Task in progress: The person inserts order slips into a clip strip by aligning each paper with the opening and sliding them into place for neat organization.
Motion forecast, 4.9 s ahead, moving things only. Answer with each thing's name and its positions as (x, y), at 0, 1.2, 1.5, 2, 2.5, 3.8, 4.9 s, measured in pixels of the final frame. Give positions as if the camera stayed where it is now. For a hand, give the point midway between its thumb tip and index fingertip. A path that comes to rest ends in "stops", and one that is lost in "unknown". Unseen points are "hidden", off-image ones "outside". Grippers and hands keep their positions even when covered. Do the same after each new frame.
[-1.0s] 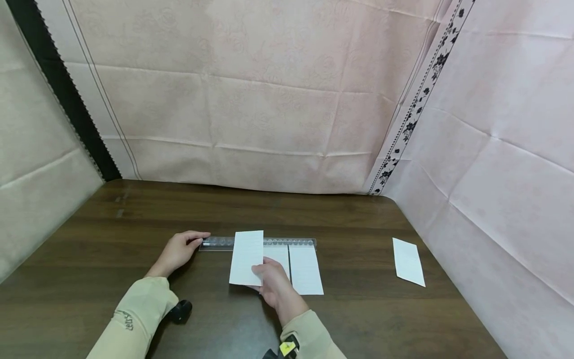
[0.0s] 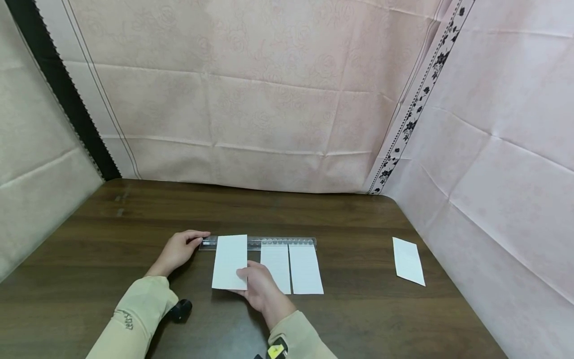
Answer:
white paper order slip: (231, 262) (210, 273) (208, 271) (205, 266) (207, 267) (214, 264) (229, 263)
right hand: (234, 267) (214, 276) (210, 274) (207, 270) (210, 271) (217, 268) (232, 268)

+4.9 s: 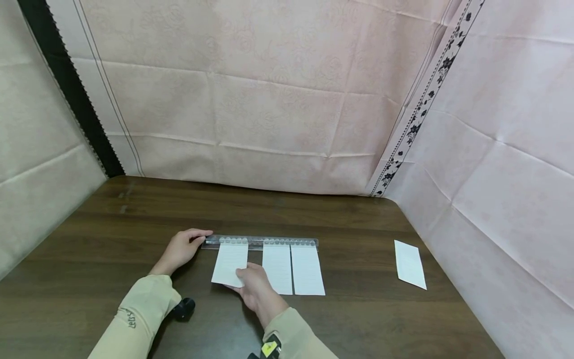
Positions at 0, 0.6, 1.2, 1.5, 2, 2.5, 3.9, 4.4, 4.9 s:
white paper order slip: (231, 262) (237, 262) (243, 262) (244, 262) (246, 263) stops
right hand: (235, 267) (241, 268) (246, 268) (249, 268) (251, 268) (252, 265) (288, 261) (296, 258) (310, 256)

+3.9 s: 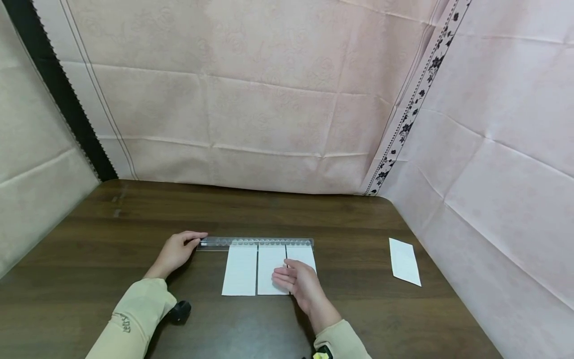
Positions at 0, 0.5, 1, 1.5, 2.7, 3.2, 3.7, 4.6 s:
right hand: (283, 262) (292, 258) (305, 256) (317, 255) (336, 255) (345, 256) (350, 256) (365, 257)

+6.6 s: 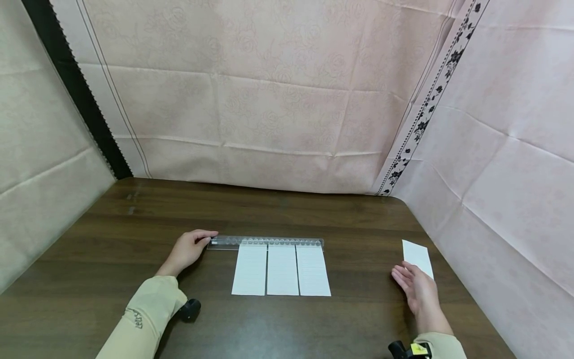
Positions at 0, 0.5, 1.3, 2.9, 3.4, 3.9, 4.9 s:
white paper order slip: (418, 263) (418, 263) (417, 262) (419, 265) (415, 262) (410, 263) (395, 258)
right hand: (403, 263) (414, 265) (416, 267) (422, 278) (414, 274) (404, 271) (393, 267)

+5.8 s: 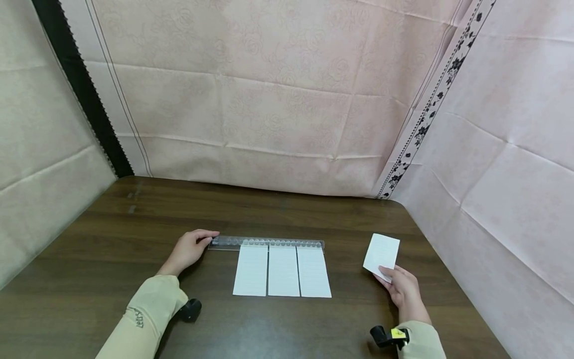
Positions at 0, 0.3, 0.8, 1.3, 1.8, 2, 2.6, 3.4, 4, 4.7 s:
white paper order slip: (382, 256) (376, 255) (370, 254) (365, 251) (355, 248) (351, 247) (344, 246) (329, 246) (322, 246) (311, 247)
right hand: (379, 266) (374, 265) (369, 264) (364, 261) (354, 257) (350, 257) (344, 256) (330, 256) (323, 256) (313, 256)

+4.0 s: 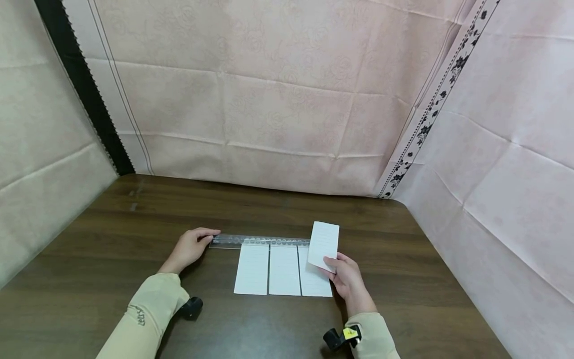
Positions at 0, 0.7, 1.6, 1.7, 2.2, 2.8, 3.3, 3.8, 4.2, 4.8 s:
white paper order slip: (323, 245) (312, 246) (295, 248) (292, 248) (285, 248) (275, 250) (263, 253) (254, 255) (248, 259) (236, 264)
right hand: (324, 255) (314, 255) (297, 256) (295, 256) (287, 257) (278, 260) (267, 262) (257, 265) (253, 268) (236, 274)

